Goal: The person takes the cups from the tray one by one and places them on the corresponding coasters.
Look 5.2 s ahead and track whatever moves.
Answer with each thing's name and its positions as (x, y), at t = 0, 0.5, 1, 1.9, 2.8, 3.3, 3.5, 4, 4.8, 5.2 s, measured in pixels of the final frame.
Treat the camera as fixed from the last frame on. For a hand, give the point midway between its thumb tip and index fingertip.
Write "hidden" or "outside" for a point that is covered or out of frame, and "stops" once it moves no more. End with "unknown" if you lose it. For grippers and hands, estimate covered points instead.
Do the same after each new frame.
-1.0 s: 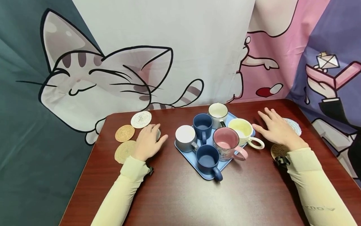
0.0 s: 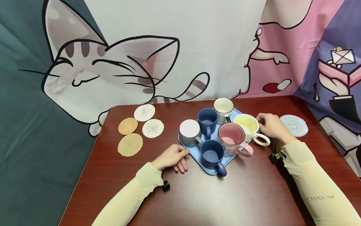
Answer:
light blue tray with six mugs: (219, 141) (219, 144) (216, 149) (212, 153) stops
orange woven coaster: (283, 147) (283, 147) (283, 147) (283, 147) (283, 147) (293, 151) (293, 152) (290, 151) (269, 136) (263, 125)
left hand: (189, 157) (186, 156) (177, 149) (173, 150) (172, 153) stops
right hand: (259, 124) (261, 133) (259, 154) (256, 169) (259, 160) (285, 156) (291, 158) (287, 160) (267, 143) (260, 130)

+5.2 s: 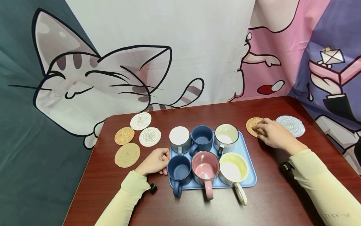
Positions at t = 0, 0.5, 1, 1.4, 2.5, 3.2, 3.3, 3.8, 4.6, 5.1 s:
orange woven coaster: (259, 127) (252, 120) (240, 117) (234, 116) stops
pale blue woven coaster: (290, 126) (290, 126) (290, 126) (290, 126) (290, 126) (290, 126) (290, 126) (289, 126) (288, 125) (279, 121)
right hand: (257, 133) (250, 125) (238, 122) (233, 121) (238, 121) (267, 131) (271, 132) (284, 136) (286, 133) (278, 129)

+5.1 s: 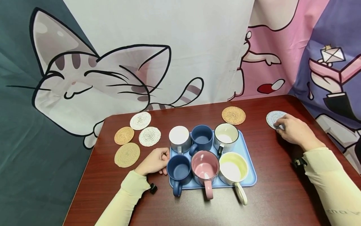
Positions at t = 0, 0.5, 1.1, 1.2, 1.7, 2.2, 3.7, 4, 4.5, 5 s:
pale blue woven coaster: (279, 121) (269, 117) (263, 115) stops
right hand: (278, 129) (267, 125) (262, 123) (262, 123) (261, 124) (261, 124) (252, 154) (251, 159) stops

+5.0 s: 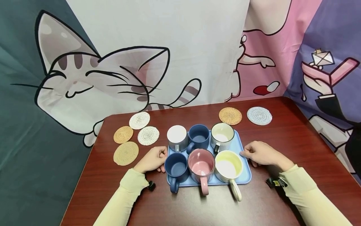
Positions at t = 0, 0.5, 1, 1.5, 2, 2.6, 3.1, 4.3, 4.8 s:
speckled off-white woven coaster: (148, 136) (148, 136) (149, 135) (154, 132) (163, 127) (175, 122) (175, 122) (179, 121) (179, 121)
left hand: (166, 159) (156, 145) (150, 139) (155, 136) (163, 132) (169, 130) (169, 133) (170, 131) (158, 126)

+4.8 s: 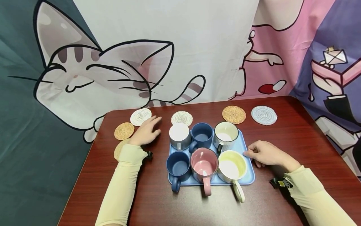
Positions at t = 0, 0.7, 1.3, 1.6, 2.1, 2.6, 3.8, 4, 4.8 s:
white woven coaster: (141, 117) (141, 116) (142, 117) (144, 117) (149, 120) (155, 122) (160, 121) stops
left hand: (159, 124) (145, 121) (142, 120) (144, 121) (149, 124) (155, 128) (159, 127) (159, 126) (154, 134)

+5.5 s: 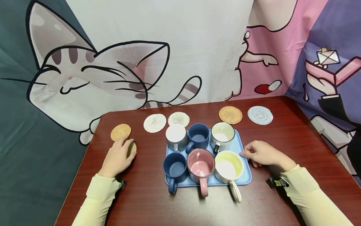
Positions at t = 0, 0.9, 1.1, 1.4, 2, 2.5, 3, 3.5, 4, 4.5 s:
tan woven coaster: (125, 151) (126, 151) (127, 151) (133, 150) (148, 149) (152, 148) stops
left hand: (133, 146) (129, 147) (130, 147) (135, 147) (149, 149) (153, 149) stops

